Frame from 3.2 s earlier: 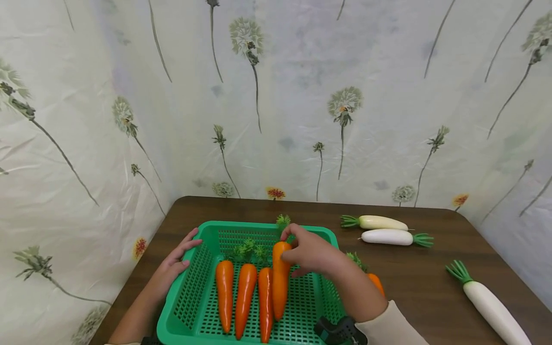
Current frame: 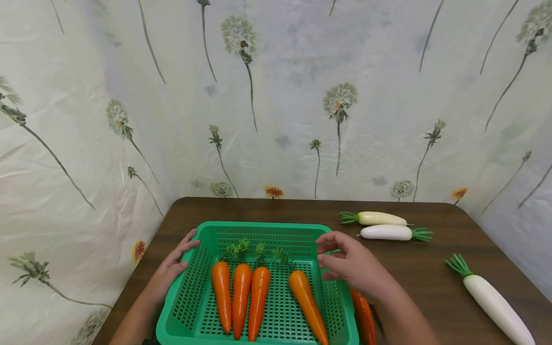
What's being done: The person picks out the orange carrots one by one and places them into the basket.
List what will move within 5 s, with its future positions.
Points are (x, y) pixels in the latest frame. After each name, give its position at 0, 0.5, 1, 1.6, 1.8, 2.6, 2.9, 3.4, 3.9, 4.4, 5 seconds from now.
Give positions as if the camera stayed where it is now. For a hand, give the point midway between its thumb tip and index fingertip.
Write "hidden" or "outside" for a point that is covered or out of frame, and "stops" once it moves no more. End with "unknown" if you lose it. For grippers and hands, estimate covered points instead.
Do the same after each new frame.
orange carrot: (371, 293) (371, 293) (371, 293) (371, 293) (371, 293) (371, 293) (371, 293) (371, 293) (371, 293) (373, 306) (375, 306)
right hand: (326, 247) (349, 247) (360, 255) (370, 261) (375, 263) (379, 268) stops

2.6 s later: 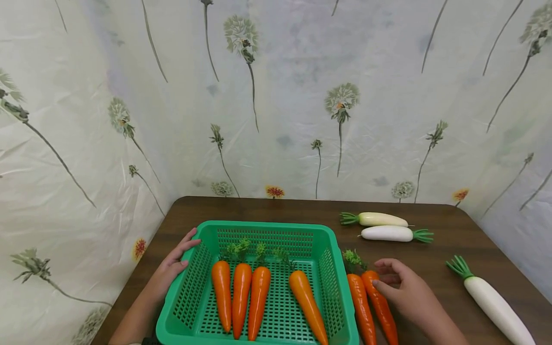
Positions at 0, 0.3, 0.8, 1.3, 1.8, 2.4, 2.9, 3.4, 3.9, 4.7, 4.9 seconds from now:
orange carrot: (379, 304) (379, 304) (379, 304) (379, 304) (377, 305) (378, 305) (379, 300) (376, 298) (374, 296) (369, 295) (369, 295)

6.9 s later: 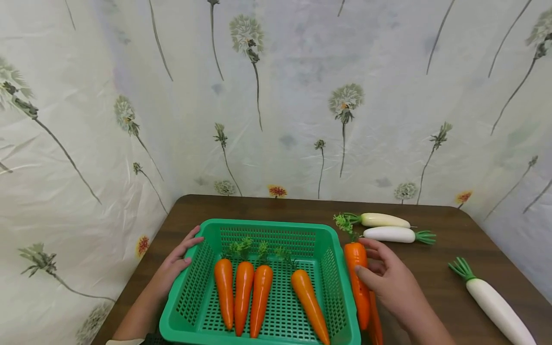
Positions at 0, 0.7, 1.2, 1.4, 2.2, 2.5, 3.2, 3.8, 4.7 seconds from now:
orange carrot: (359, 281) (352, 277) (345, 272) (341, 272) (326, 271) (318, 268) (304, 262) (290, 262) (289, 269)
right hand: (362, 249) (354, 244) (348, 240) (344, 239) (329, 238) (321, 236) (309, 231) (295, 232) (295, 241)

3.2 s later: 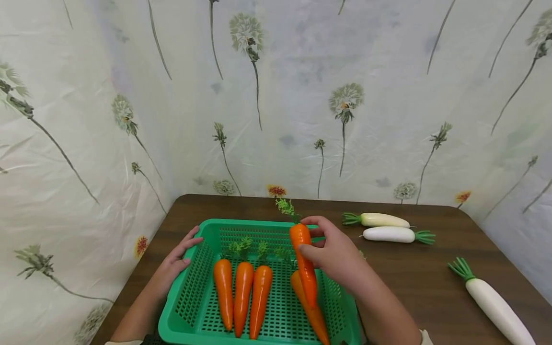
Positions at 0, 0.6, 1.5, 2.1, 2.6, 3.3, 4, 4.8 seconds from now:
orange carrot: (304, 263) (290, 263) (289, 269) (288, 278) (288, 281) (289, 298) stops
right hand: (309, 231) (295, 233) (295, 242) (293, 250) (293, 253) (292, 254) (298, 253) (327, 248)

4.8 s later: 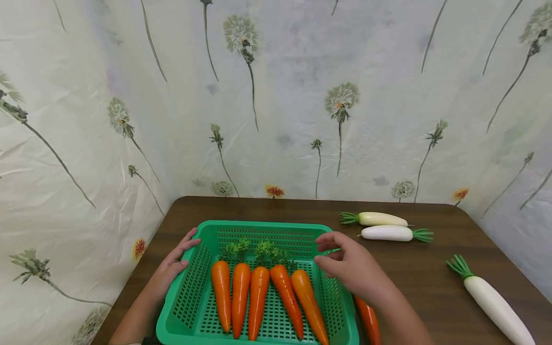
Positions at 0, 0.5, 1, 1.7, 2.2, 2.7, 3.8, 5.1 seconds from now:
right hand: (324, 248) (341, 244) (349, 248) (355, 255) (363, 260) (366, 269) (362, 279) (362, 280)

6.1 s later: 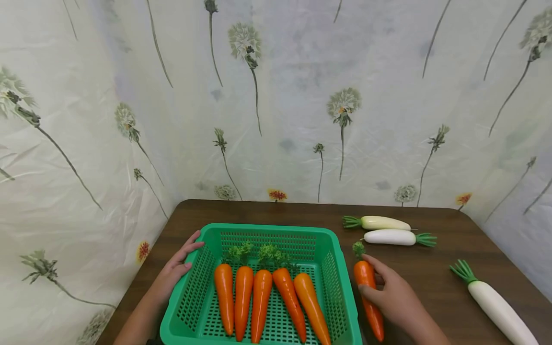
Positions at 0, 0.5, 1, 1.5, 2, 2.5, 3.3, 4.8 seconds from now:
orange carrot: (369, 297) (368, 292) (364, 293) (361, 292) (359, 290) (350, 289) (339, 285) (335, 282)
right hand: (367, 267) (368, 258) (365, 257) (363, 256) (359, 254) (351, 252) (340, 250) (335, 249)

